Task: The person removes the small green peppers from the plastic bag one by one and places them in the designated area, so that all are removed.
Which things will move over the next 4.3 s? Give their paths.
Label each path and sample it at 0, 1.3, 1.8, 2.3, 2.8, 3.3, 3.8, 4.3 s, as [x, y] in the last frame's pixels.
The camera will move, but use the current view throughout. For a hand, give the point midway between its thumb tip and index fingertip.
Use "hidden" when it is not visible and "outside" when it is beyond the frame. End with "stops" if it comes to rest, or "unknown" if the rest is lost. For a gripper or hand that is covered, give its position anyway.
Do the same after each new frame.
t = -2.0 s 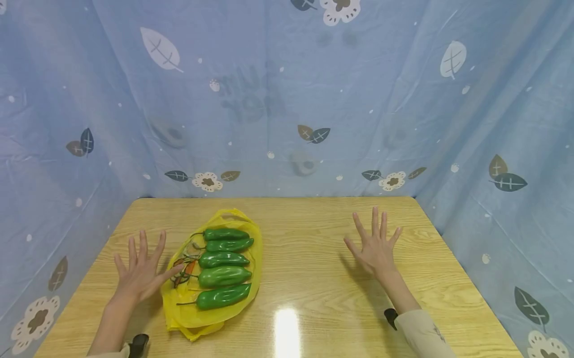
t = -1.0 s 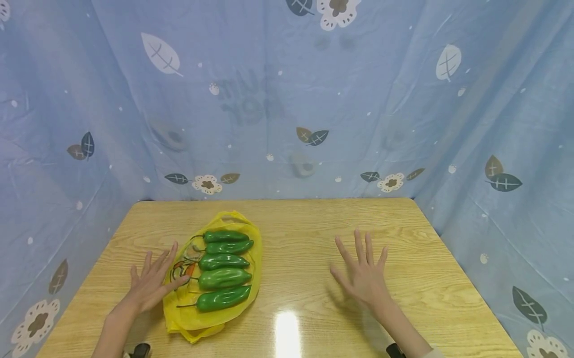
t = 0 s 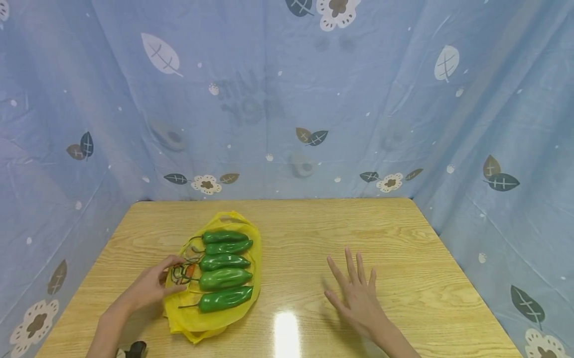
green pepper: [224, 299] [224, 299] [224, 299] [224, 299] [224, 299] [222, 300] [224, 302] [230, 284]
left hand: [188, 275] [185, 294] stops
right hand: [329, 276] [288, 278] [253, 285] [233, 274] [227, 288] [228, 300] [229, 305] [238, 287]

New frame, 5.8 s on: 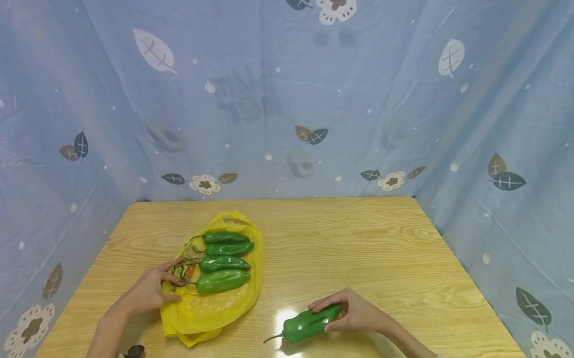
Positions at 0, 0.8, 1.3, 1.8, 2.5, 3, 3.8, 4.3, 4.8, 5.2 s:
green pepper: [310, 323] [313, 282] [311, 245] [306, 225] [296, 217] [292, 218] stops
right hand: [321, 323] [321, 281] [320, 245] [314, 225] [303, 218] [299, 218] [312, 211] [330, 209] [337, 221] [338, 232]

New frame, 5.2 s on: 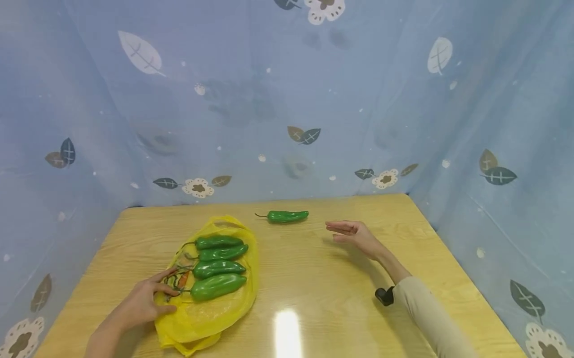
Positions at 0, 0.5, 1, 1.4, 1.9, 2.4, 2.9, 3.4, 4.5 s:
light green pepper: [217, 286] [217, 286] [217, 286] [217, 286] [217, 286] [217, 286] [217, 286] [215, 287] [231, 285]
right hand: [333, 232] [330, 267] [330, 293] [317, 299] [290, 294] [266, 283] [238, 280] [226, 288] [245, 282]

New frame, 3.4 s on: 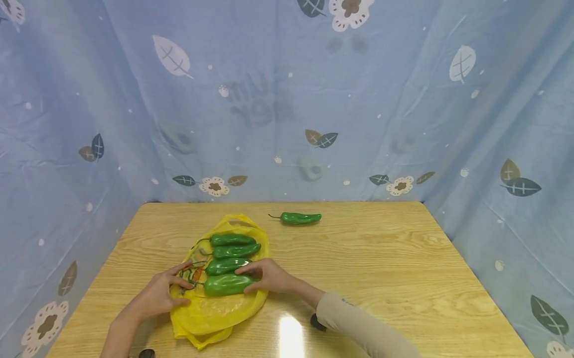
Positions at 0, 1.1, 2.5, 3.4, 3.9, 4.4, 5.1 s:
light green pepper: [229, 284] [245, 283] [329, 294] [316, 249] [313, 231] [307, 228] [303, 231]
right hand: [239, 286] [259, 281] [343, 291] [327, 249] [324, 232] [318, 228] [315, 230]

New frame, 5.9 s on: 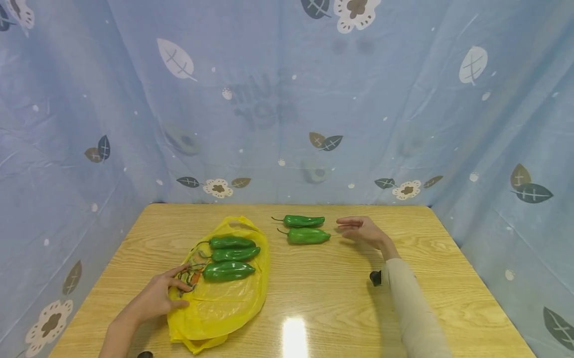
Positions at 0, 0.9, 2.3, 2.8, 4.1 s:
right hand: [342, 228] [349, 229] [340, 292] [327, 311] [281, 314]

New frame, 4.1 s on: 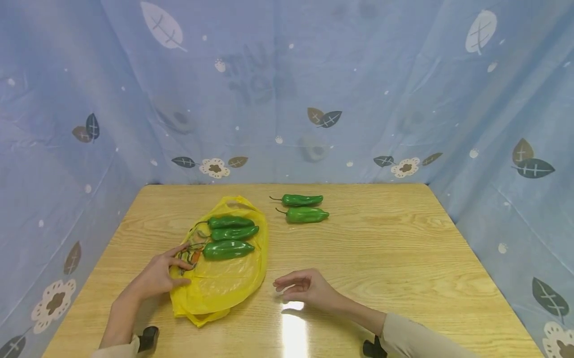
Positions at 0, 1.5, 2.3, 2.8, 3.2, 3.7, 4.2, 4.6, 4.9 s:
green pepper: [228, 250] [227, 250] [228, 251] [256, 248] [291, 278] [320, 300] [320, 270] [317, 248] [317, 237]
right hand: [281, 292] [240, 253] [239, 251] [268, 248] [306, 277] [335, 298] [334, 271] [328, 248] [328, 238]

